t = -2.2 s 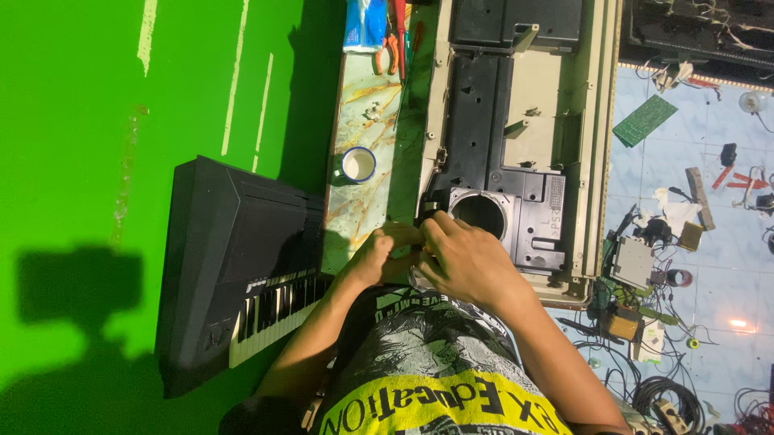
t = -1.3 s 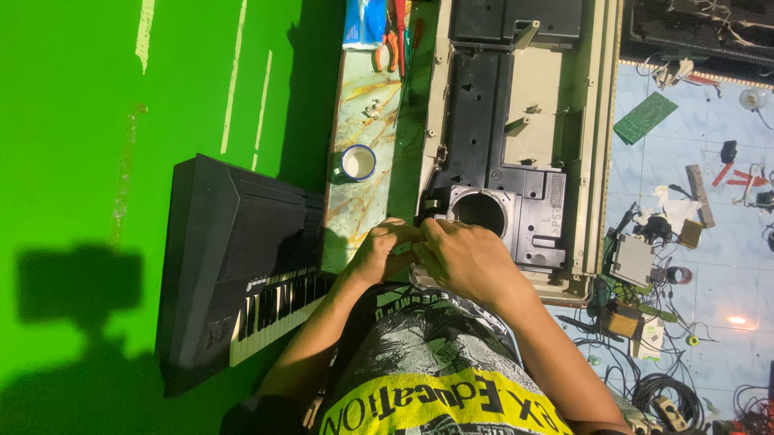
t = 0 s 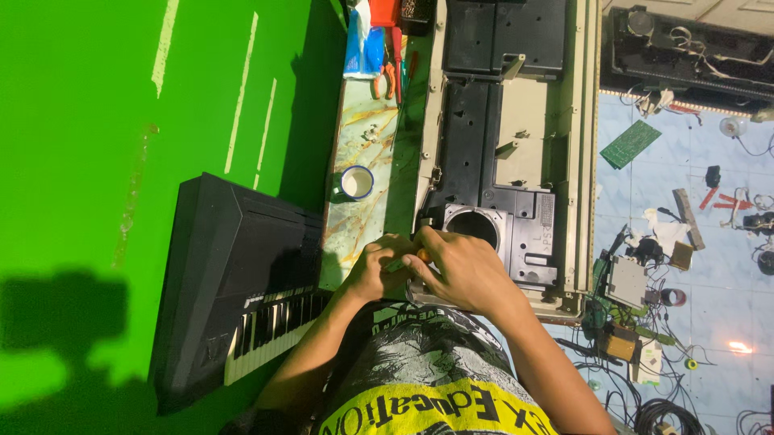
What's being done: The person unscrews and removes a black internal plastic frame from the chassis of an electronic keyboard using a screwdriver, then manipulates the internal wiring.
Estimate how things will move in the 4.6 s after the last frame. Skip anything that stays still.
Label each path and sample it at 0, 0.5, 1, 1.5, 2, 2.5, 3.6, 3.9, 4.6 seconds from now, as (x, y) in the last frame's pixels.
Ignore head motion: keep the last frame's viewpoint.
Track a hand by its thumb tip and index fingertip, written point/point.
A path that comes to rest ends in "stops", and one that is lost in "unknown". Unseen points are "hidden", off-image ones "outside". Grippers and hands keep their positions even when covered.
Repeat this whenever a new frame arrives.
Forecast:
orange and black screwdriver: (422, 255) (426, 248) (429, 231) (429, 219) (429, 197) (443, 167) (447, 196) stops
left hand: (415, 268)/(414, 258) (419, 261)/(421, 249) (428, 249)/(424, 234) (427, 237)/(427, 225) (428, 216)/(430, 205) (430, 224)/(433, 202) (434, 258)/(438, 237) (435, 264)/(441, 243) (437, 266)/(439, 246)
right hand: (407, 260)/(428, 247) (413, 262)/(428, 232) (444, 251)/(440, 218) (427, 259)/(424, 236) (422, 251)/(420, 247) (432, 235)/(432, 234) (439, 249)/(437, 245) stops

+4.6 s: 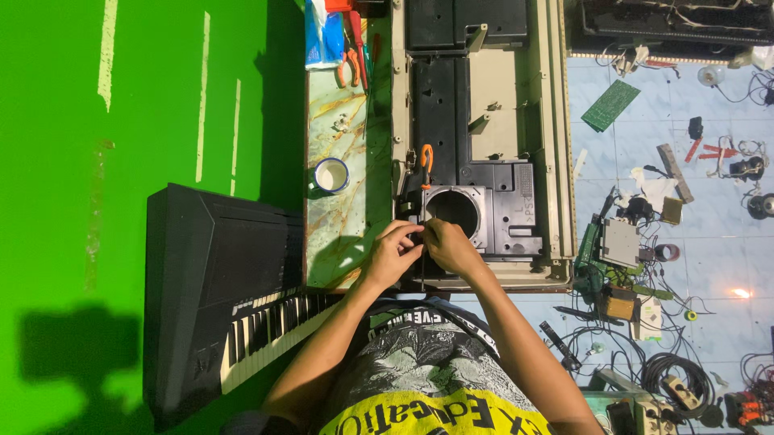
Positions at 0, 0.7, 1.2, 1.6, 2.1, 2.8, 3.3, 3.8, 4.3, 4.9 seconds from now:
orange and black screwdriver: (427, 181) (424, 181) (424, 182) (420, 183) (421, 183) (417, 184) (416, 186) (417, 188) (417, 190) (408, 188)
left hand: (422, 248)/(422, 228) (422, 254)/(422, 230) (420, 251)/(419, 228) (413, 247)/(415, 225) (413, 246)/(415, 225) (414, 247)/(418, 226) (414, 249)/(419, 228) (410, 252)/(414, 231) (410, 251)/(412, 228) (406, 257)/(404, 234)
right hand: (425, 231)/(426, 231) (421, 231)/(426, 230) (420, 230)/(429, 220) (416, 231)/(426, 216) (418, 228)/(431, 219) (418, 232)/(428, 212) (418, 232)/(427, 214) (416, 235)/(430, 226) (416, 240)/(428, 236) (408, 249)/(416, 236)

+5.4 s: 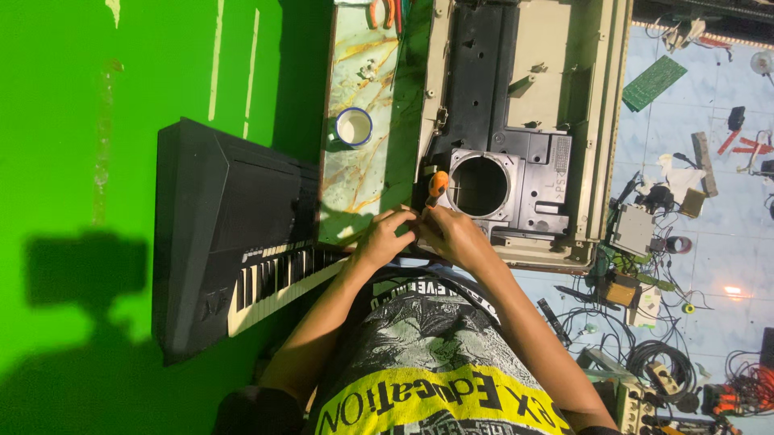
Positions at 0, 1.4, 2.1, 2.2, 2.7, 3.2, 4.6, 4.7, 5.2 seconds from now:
orange and black screwdriver: (437, 190) (429, 222) (438, 206) (438, 199) (434, 178) (434, 164) (451, 132) (455, 142) (458, 151)
left hand: (414, 231)/(415, 214) (416, 237)/(412, 229) (422, 241)/(422, 229) (421, 246)/(422, 230) (425, 250)/(431, 234) (430, 246)/(435, 232) (433, 197)/(433, 189) (435, 197)/(436, 191) (443, 207)/(441, 199)
right hand: (420, 233)/(427, 216) (420, 241)/(435, 234) (429, 237)/(445, 236) (427, 236)/(442, 230) (431, 233)/(433, 207) (432, 228)/(437, 201) (444, 198)/(456, 192) (447, 201)/(459, 200) (452, 207)/(466, 201)

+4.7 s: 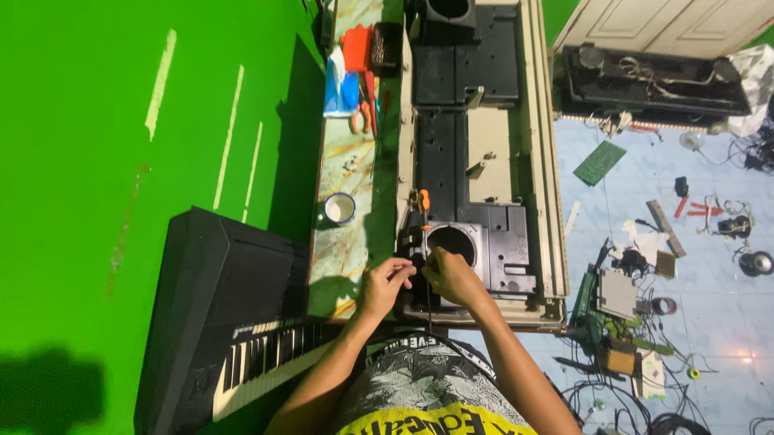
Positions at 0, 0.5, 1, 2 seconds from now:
orange and black screwdriver: (426, 220) (429, 227) (443, 231) (452, 233)
left hand: (413, 267)/(413, 262) (420, 276)/(418, 269) (424, 273)/(421, 269) (469, 267)/(465, 260)
right hand: (423, 270)/(434, 268) (429, 275)/(441, 270) (430, 273)/(444, 273) (468, 275)/(474, 268)

